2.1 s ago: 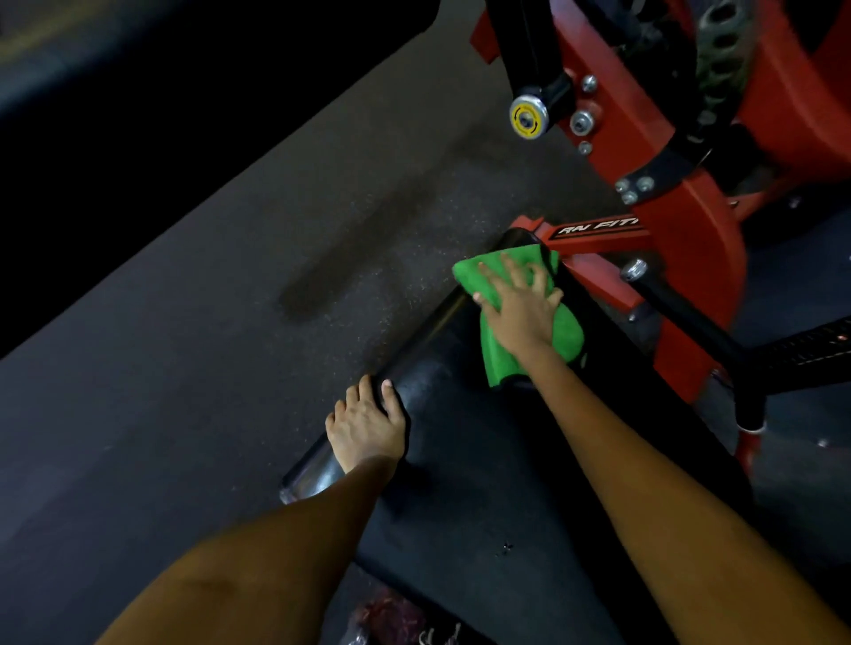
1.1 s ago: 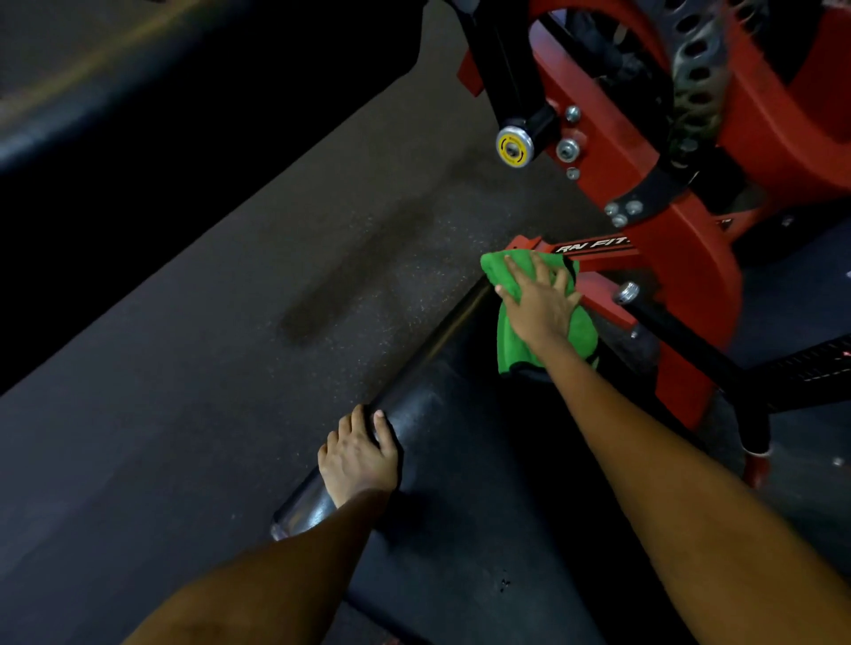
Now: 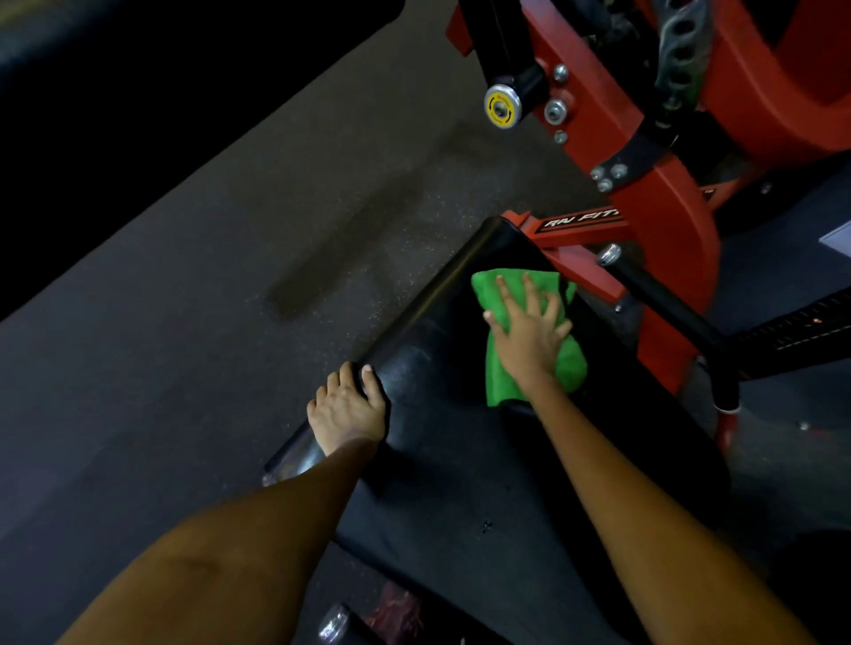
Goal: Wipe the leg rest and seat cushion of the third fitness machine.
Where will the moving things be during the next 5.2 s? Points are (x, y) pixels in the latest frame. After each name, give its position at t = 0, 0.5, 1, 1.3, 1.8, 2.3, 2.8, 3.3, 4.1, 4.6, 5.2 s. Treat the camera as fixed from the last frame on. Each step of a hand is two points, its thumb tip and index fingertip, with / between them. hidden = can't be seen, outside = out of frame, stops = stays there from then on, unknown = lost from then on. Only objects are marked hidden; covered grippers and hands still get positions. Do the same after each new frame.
green cleaning cloth: (528, 335) (537, 358) (537, 374) (485, 434) (494, 464) (484, 509) (466, 575) (457, 594) (520, 522) (547, 495) (516, 457)
left hand: (362, 368)/(354, 373) (393, 373)/(366, 344) (415, 418)/(382, 375) (426, 422)/(385, 374) (428, 427)/(385, 371) (426, 426)/(386, 371) (416, 421)/(385, 371) (419, 421)/(384, 371) (422, 421)/(384, 371) (421, 420)/(384, 370) (416, 407)/(376, 377)
right hand: (487, 313)/(499, 276) (495, 337)/(510, 299) (500, 349)/(514, 310) (446, 435)/(432, 392) (455, 466)/(438, 419) (445, 507)/(429, 463) (433, 580)/(410, 531) (422, 607)/(389, 569) (480, 495)/(489, 449) (508, 465)/(521, 428) (473, 430)/(489, 390)

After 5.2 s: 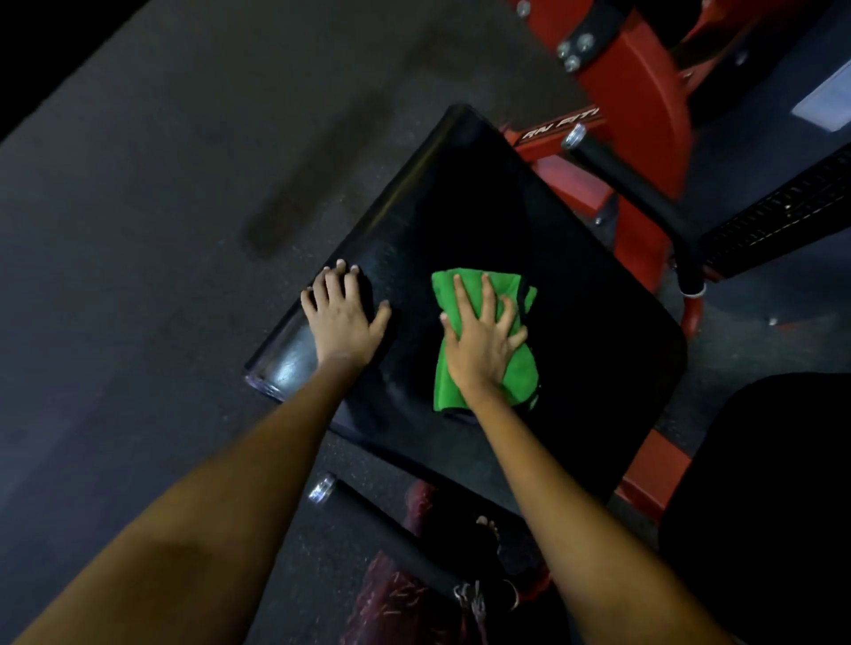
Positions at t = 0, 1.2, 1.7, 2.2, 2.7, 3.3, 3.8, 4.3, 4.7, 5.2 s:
green cleaning cloth: (484, 339) (546, 301) (531, 278) (541, 251) (541, 239) (540, 255) (559, 314) (569, 341) (548, 346) (544, 363)
left hand: (384, 296)/(345, 274) (455, 282)/(436, 246) (455, 283)/(437, 245) (455, 283)/(437, 246) (455, 285)/(435, 243) stops
right hand: (443, 318)/(456, 279) (509, 287)/(515, 250) (493, 264)/(496, 226) (506, 237)/(508, 204) (502, 224)/(509, 189) (503, 244)/(505, 210) (522, 302)/(527, 270) (532, 322)/(546, 292) (512, 321)/(530, 288) (511, 337)/(529, 304)

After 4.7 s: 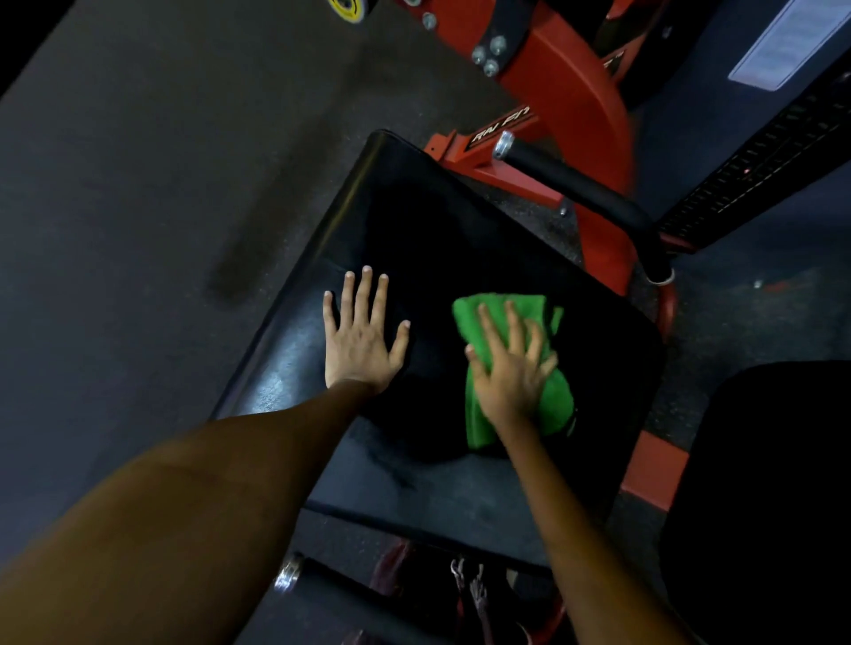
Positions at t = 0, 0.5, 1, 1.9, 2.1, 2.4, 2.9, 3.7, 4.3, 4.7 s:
green cleaning cloth: (512, 368) (511, 387) (505, 420) (530, 552) (495, 527) (564, 546) (559, 536) (534, 476) (559, 459) (544, 413)
left hand: (403, 319)/(375, 275) (404, 320)/(375, 275) (402, 319)/(377, 275) (434, 457)/(416, 409) (435, 456)/(416, 409) (478, 413)/(459, 373) (499, 408)/(489, 358) (493, 403)/(490, 356) (491, 403)/(483, 360) (492, 405)/(478, 368)
right hand: (470, 348)/(484, 310) (472, 365)/(486, 327) (469, 393)/(491, 355) (492, 523)/(503, 477) (456, 493)/(475, 450) (534, 507)/(558, 467) (533, 496)/(553, 460) (502, 443)/(517, 406) (521, 432)/(531, 396) (511, 388)/(516, 353)

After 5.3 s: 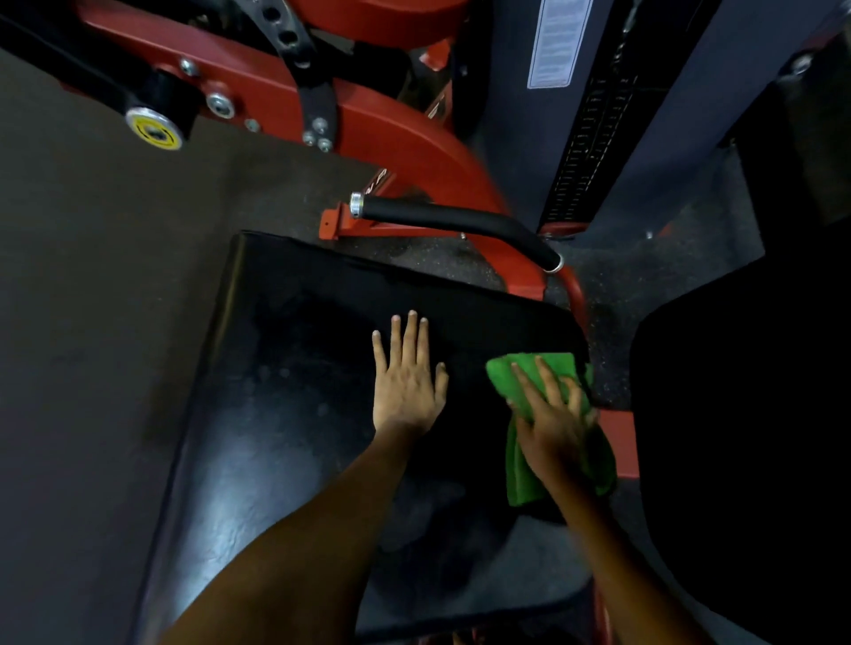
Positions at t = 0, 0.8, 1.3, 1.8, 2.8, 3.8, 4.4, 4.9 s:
green cleaning cloth: (549, 427) (500, 339) (541, 332) (568, 412) (455, 586) (359, 644) outside outside
left hand: (439, 362)/(417, 318) (437, 367)/(413, 334) (437, 364)/(415, 333) (439, 360)/(418, 320) (365, 519)/(374, 475) (304, 581)/(316, 535) outside/(228, 572) outside/(191, 609)
right hand: (511, 403)/(513, 370) (457, 317)/(465, 288) (511, 301)/(528, 280) (552, 377)/(580, 357) (416, 554)/(437, 505) (350, 591)/(384, 548) (212, 620)/(237, 567) outside/(182, 643)

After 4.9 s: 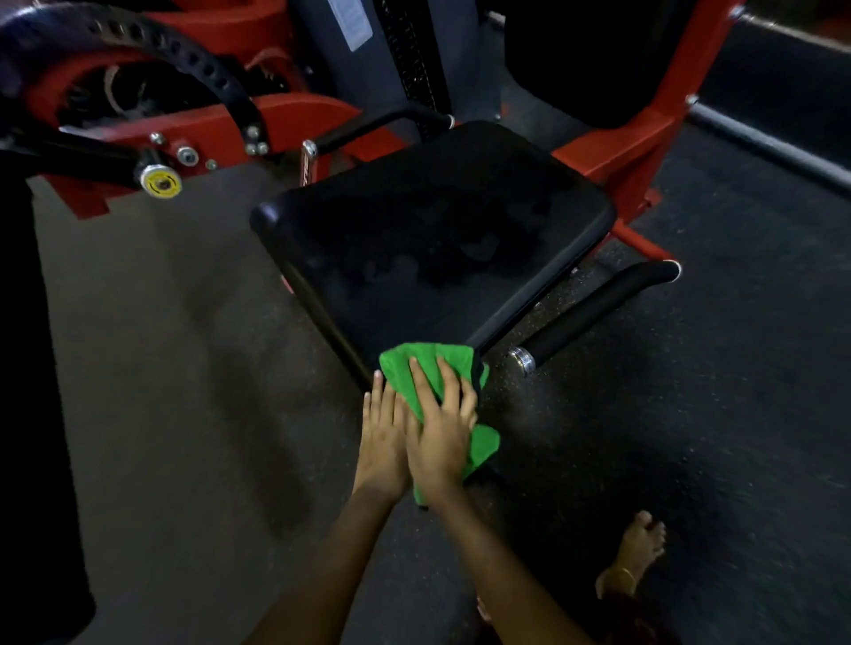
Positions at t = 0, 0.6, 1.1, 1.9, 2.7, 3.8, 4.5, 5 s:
green cleaning cloth: (437, 410) (460, 390) (458, 410) (443, 409) (417, 362) (347, 292) (328, 295) (320, 287)
left hand: (429, 424)/(405, 374) (412, 467)/(403, 375) (441, 467)/(422, 377) (422, 457)/(394, 371) (454, 424)/(373, 395) (378, 351)/(366, 385) (375, 296)/(331, 352) (380, 303)/(356, 355)
right hand: (408, 402)/(414, 359) (452, 357)/(480, 332) (444, 378)/(467, 343) (407, 414)/(418, 360) (376, 390)/(346, 378) (335, 340)/(330, 341) (322, 343)/(330, 349) (307, 338)/(320, 334)

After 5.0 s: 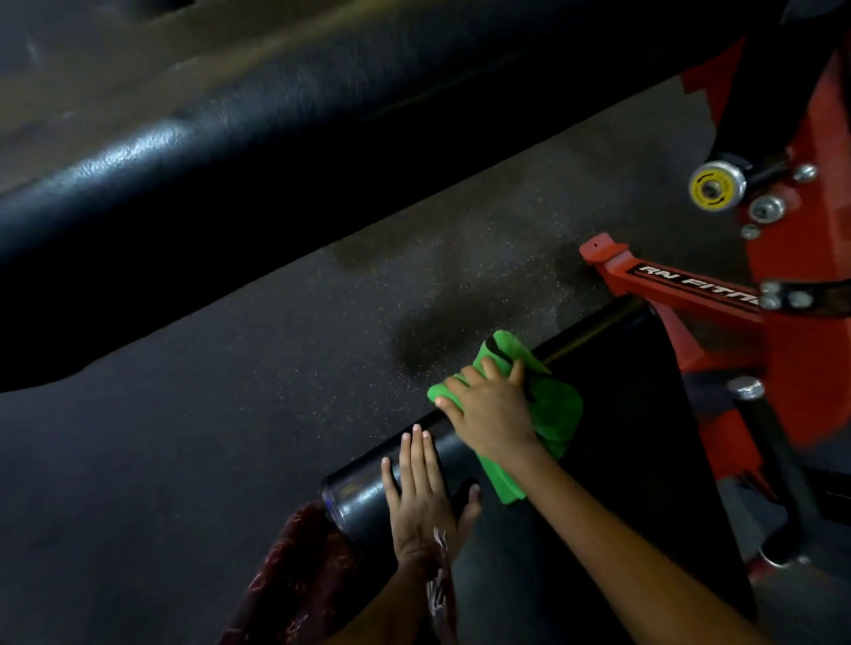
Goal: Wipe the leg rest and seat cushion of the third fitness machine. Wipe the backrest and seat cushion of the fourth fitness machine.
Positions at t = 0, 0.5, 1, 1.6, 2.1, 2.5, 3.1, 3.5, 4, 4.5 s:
green cleaning cloth: (509, 410) (639, 338) (625, 459) (538, 611) outside hidden hidden hidden hidden hidden
left hand: (471, 488)/(422, 438) (470, 486)/(419, 437) (473, 484)/(423, 434) (550, 530)/(537, 520) outside outside unknown
right hand: (444, 395)/(457, 393) (584, 304)/(600, 291) (598, 414)/(627, 400) (603, 581)/(596, 558) outside unknown

